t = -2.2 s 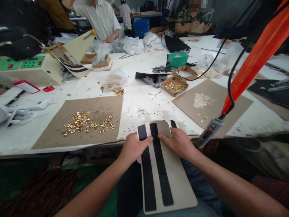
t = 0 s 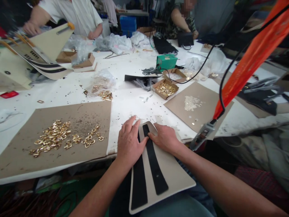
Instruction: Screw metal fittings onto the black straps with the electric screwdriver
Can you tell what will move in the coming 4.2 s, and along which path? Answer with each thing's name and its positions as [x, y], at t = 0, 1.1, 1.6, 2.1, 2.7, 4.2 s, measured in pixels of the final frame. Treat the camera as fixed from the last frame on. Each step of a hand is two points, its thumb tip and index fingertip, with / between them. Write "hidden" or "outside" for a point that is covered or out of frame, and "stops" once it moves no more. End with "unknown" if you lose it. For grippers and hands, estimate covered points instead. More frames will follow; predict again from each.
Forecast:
beige panel with black straps: [156, 168] [153, 156] [151, 161] [155, 161] [156, 163] [154, 161]
gray electric screwdriver: [202, 136] [202, 136] [202, 136] [202, 136] [202, 136] [198, 130]
left hand: [145, 136]/[140, 122] [146, 137]/[145, 130] [146, 138]/[145, 132] [147, 141]/[145, 134] stops

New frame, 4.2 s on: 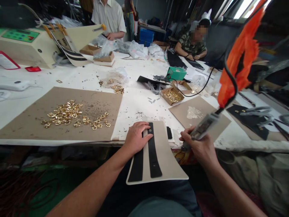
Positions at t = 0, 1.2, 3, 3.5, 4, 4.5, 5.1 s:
beige panel with black straps: [155, 154] [158, 163] [151, 150] [155, 153] [150, 135] [118, 190] [125, 190]
gray electric screwdriver: [201, 130] [166, 107] [195, 128] [187, 129] stops
small round metal washer: hidden [150, 130] hidden [152, 132] [143, 166] [129, 216] outside
left hand: [151, 135]/[151, 129] [151, 136]/[152, 129] [153, 134]/[152, 129] [151, 135]/[149, 124] [101, 172]/[98, 152] [95, 174]/[103, 169] [106, 176]/[113, 173]
right hand: [181, 134]/[186, 133] [149, 114]/[154, 117] [194, 127]/[191, 126] [168, 162]/[165, 152] [154, 148]/[155, 149] [104, 138]/[106, 136] [127, 123]/[129, 123]

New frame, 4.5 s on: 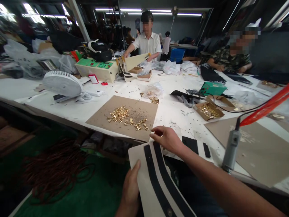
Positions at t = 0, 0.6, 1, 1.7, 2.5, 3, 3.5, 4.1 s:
beige panel with black straps: [158, 184] [160, 188] [168, 190] [169, 194] [186, 205] [201, 205] [189, 169] [190, 169]
gold ring fitting: [152, 133] hidden hidden [186, 140] [190, 141] [193, 141] hidden hidden
small round metal washer: [169, 212] outside outside outside outside outside [189, 183] [191, 181]
left hand: [142, 162]/[144, 161] [146, 169]/[148, 169] [153, 168]/[154, 168] [154, 173]/[155, 173] [164, 161]/[170, 160] [186, 167]/[179, 164] [184, 138]/[181, 140] [183, 137]/[181, 138]
right hand: [151, 135]/[151, 134] [167, 127]/[167, 128] [185, 139]/[184, 138] [188, 142]/[186, 140] [195, 142]/[191, 140] [197, 168]/[189, 163] [192, 140]/[194, 145] [189, 139]/[192, 142]

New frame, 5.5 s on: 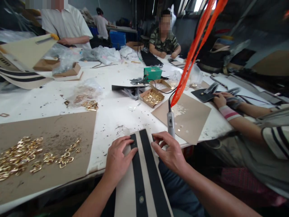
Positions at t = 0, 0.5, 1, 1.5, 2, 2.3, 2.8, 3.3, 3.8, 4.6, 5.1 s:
beige panel with black straps: [141, 178] [139, 174] [139, 170] [139, 168] [139, 165] [141, 182] [143, 187] [139, 173] [143, 185] [143, 188] [142, 190]
gray electric screwdriver: [171, 125] [171, 125] [171, 125] [171, 125] [171, 125] [171, 125] [171, 125] [171, 125] [171, 130] [142, 122] [137, 124]
left hand: [136, 147]/[133, 141] [136, 147]/[133, 141] [136, 147]/[133, 141] [135, 147]/[133, 141] [134, 147]/[132, 141] [134, 150]/[133, 144] [136, 151]/[133, 144] [133, 153]/[132, 145] [135, 152]/[134, 145] [137, 152]/[134, 145] [138, 151]/[134, 146]
right hand: [154, 143]/[152, 135] [186, 126]/[183, 124] [178, 117]/[175, 115] [177, 117]/[175, 117] [176, 119]/[175, 120] [181, 115]/[180, 118] [136, 146]/[136, 148] [134, 145]/[133, 146] [166, 139]/[170, 135] [124, 133]/[132, 135] [121, 137]/[129, 139]

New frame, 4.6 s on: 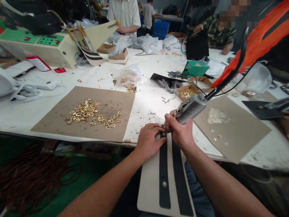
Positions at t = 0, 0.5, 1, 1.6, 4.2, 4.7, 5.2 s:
gray electric screwdriver: [187, 112] [181, 112] [183, 111] [186, 109] [208, 129] stops
right hand: [166, 116]/[170, 121] [161, 119]/[166, 124] [162, 121]/[168, 124] [168, 114]/[171, 119] unknown

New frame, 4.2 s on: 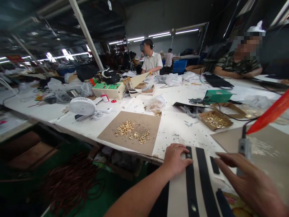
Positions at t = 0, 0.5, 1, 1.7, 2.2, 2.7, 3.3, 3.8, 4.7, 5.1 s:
beige panel with black straps: [194, 190] [197, 192] [196, 190] [195, 178] [196, 175] [194, 172] [206, 165] [195, 170] [199, 173] [198, 174]
small round metal washer: [193, 208] [194, 204] [194, 202] [196, 190] [196, 187] [194, 182] [195, 181] [196, 180] [199, 183] [199, 186]
left hand: [195, 163]/[191, 153] [192, 158]/[189, 148] [193, 159]/[190, 147] [192, 156]/[190, 147] [191, 155]/[189, 147] [191, 155]/[187, 144] [200, 166]/[201, 153] [189, 150]/[188, 149] [187, 149]/[185, 146] [187, 150]/[185, 146]

